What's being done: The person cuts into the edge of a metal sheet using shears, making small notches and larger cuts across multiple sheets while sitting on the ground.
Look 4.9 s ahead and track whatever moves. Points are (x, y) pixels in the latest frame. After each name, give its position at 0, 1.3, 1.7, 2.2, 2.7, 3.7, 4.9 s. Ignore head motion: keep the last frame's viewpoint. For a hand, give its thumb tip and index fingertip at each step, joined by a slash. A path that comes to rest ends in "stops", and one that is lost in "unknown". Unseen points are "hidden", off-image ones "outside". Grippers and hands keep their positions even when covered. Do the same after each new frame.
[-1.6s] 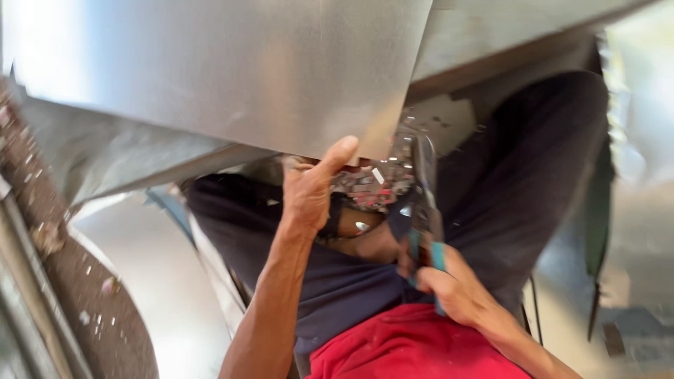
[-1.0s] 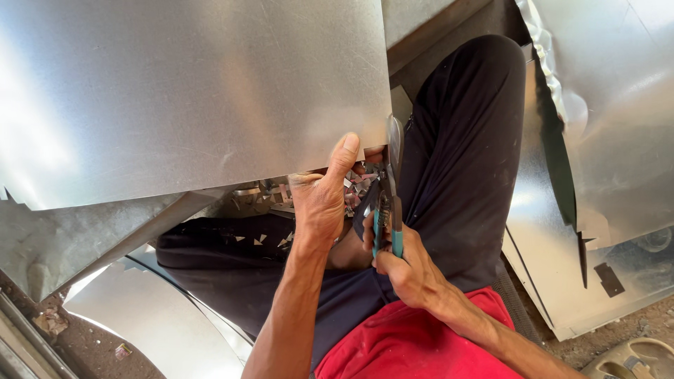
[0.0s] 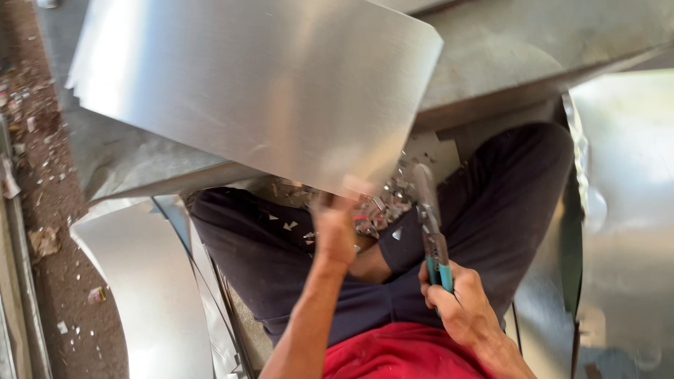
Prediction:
teal-handled metal shears: (432, 230) (355, 269) (388, 264) (320, 236) (316, 220) (359, 267) (363, 267)
smooth silver metal sheet: (253, 84) (153, 312) stops
silver metal sheet with white streaks: hidden (200, 75) (233, 61) (214, 130) (210, 140) (284, 148) (332, 152)
left hand: (362, 179)/(360, 167) (126, 181)/(145, 180) (172, 167)/(165, 169) (222, 259)/(220, 246) (222, 259)/(211, 265) (252, 219)/(264, 218) (259, 146)/(271, 180)
right hand: (436, 289)/(430, 287) (382, 318)/(370, 313) (402, 311)/(389, 306) (341, 268)/(339, 252) (338, 229)/(346, 223) (366, 325)/(355, 301) (366, 317)/(368, 317)

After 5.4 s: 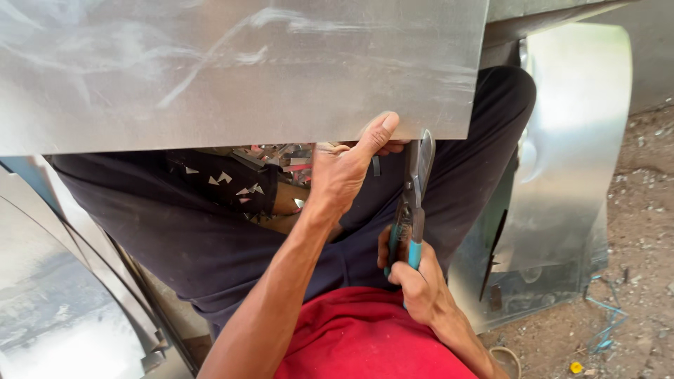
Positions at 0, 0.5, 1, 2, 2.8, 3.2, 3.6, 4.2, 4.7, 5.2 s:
teal-handled metal shears: (414, 205) (409, 192) (401, 208) (323, 216) (342, 214) (411, 210) (412, 195) (410, 193) (407, 216) (398, 191)
silver metal sheet with white streaks: (242, 63) (253, 64) (227, 65) (226, 77) (244, 69) (232, 44) (247, 59) (250, 60) (213, 29) (226, 46)
left hand: (390, 120)/(394, 117) (395, 116)/(394, 109) (385, 105)/(385, 103) (232, 197)/(234, 191) (211, 193)/(195, 187) (303, 130)/(299, 124) (408, 140)/(403, 129) (411, 141)/(406, 133) (376, 138)/(363, 130) (383, 135)/(370, 122)
right hand: (397, 268)/(385, 248) (394, 252)/(382, 235) (385, 269)/(372, 254) (348, 274)/(327, 236) (370, 258)/(370, 253) (402, 268)/(387, 253) (386, 257)/(372, 235) (386, 247)/(378, 247) (403, 276)/(381, 242) (391, 251)/(383, 246)

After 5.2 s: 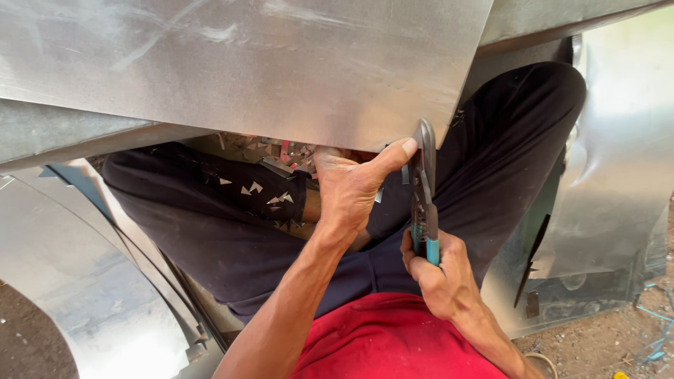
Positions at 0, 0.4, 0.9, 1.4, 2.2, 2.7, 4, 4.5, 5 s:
teal-handled metal shears: (424, 198) (431, 220) (465, 229) (444, 224) (449, 224) (449, 225) (449, 193) (379, 233) (371, 233)
silver metal sheet with white streaks: (247, 58) (252, 52) (282, 68) (273, 61) (265, 56) (277, 47) outside (243, 58) (247, 72)
left hand: (408, 145)/(394, 131) (413, 158)/(396, 146) (328, 197)/(316, 196) (324, 199)/(316, 184) (326, 194)/(317, 186) (334, 191)/(342, 191) (333, 178)/(348, 151) (253, 229)/(243, 195) (260, 225)/(244, 187)
right hand: (415, 261)/(408, 255) (438, 287)/(421, 272) (490, 288)/(490, 276) (474, 275)/(475, 261) (477, 278)/(481, 264) (489, 279)/(466, 246) (457, 231)/(451, 222) (406, 293)/(385, 268) (401, 287)/(382, 266)

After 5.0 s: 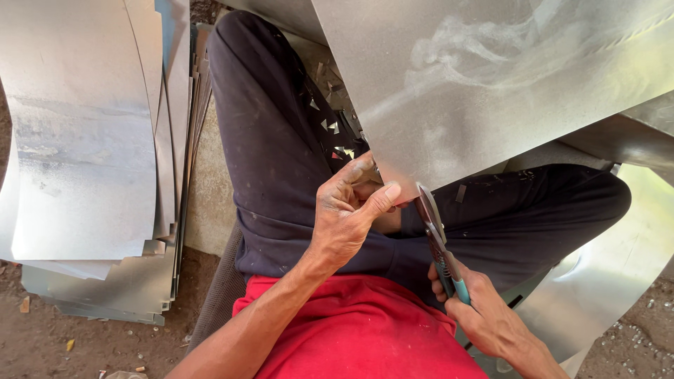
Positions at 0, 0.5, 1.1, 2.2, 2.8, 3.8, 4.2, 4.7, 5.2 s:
teal-handled metal shears: (440, 247) (437, 240) (474, 255) (461, 246) (486, 262) (486, 245) (445, 259) (408, 208) (440, 219)
silver metal sheet with white streaks: (490, 68) (489, 74) (454, 93) (435, 73) (494, 107) (471, 117) (432, 84) (410, 46) (435, 59)
left hand: (394, 189)/(388, 151) (380, 132)/(368, 176) (478, 174)/(482, 180) (487, 181)/(475, 179) (493, 199)/(493, 190) (509, 198)/(498, 199) (418, 143)/(415, 146) (354, 170)/(339, 124) (385, 186)/(388, 156)
right hand: (451, 304)/(433, 280) (446, 291)/(446, 290) (444, 308)/(433, 261) (468, 292)/(465, 285) (456, 307)/(444, 277) (450, 286)/(444, 274) (449, 320)/(429, 285) (427, 271)/(403, 233) (456, 273)/(452, 259)

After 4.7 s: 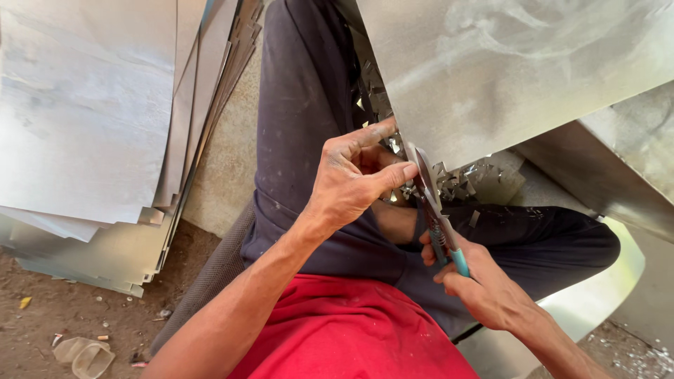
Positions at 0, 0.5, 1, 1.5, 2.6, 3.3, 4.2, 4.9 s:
teal-handled metal shears: (437, 216) (461, 233) (448, 263) (427, 227) (350, 223) (411, 229) (476, 235) (503, 186)
silver metal sheet with white streaks: (505, 58) (519, 77) (544, 111) (587, 128) (182, 130) (142, 86) stops
left hand: (409, 167)/(398, 117) (433, 189)/(439, 160) (400, 97)/(403, 92) (418, 174)/(402, 154) (83, 228)/(75, 203) outside (421, 142)/(423, 131) (429, 136)/(407, 126)
right hand: (446, 279)/(424, 239) (469, 287)/(465, 273) (442, 326)/(427, 294) (424, 287)/(415, 268) (372, 279)/(367, 275) (418, 285)/(404, 271) (491, 293)/(473, 264) (536, 239)/(541, 237)

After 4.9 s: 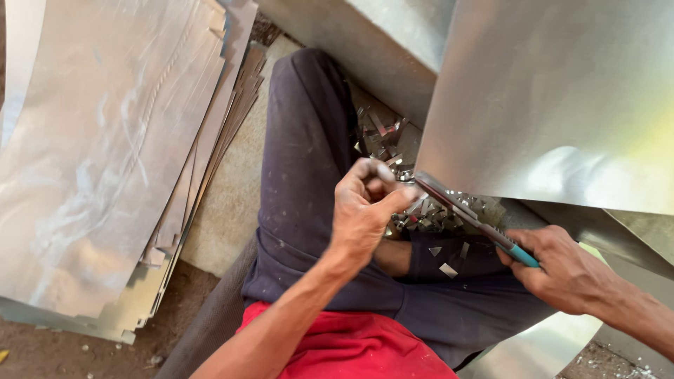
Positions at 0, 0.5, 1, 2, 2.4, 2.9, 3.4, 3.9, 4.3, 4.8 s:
teal-handled metal shears: (477, 221) (465, 298) (445, 277) (449, 272) (462, 288) (456, 288) (451, 287) (468, 304) (470, 292) (460, 287)
smooth silver metal sheet: (558, 100) outside (654, 189) outside outside outside outside outside outside outside
left hand: (411, 185)/(390, 175) (430, 122)/(420, 154) (423, 170)/(424, 168) (488, 211)/(486, 212) (550, 250)/(548, 245) (539, 248)/(536, 242) (567, 216)/(535, 232) (556, 233)/(541, 237) (528, 246)/(511, 238) (533, 245)/(519, 236)
right hand: (511, 271)/(515, 268) (465, 346)/(460, 341) (440, 335)/(424, 307) (424, 321)/(413, 295) (434, 336)/(428, 300) (437, 341)/(433, 305) (435, 333)/(433, 320) (443, 344)/(433, 311) (446, 332)/(438, 311) (437, 333)/(424, 313)

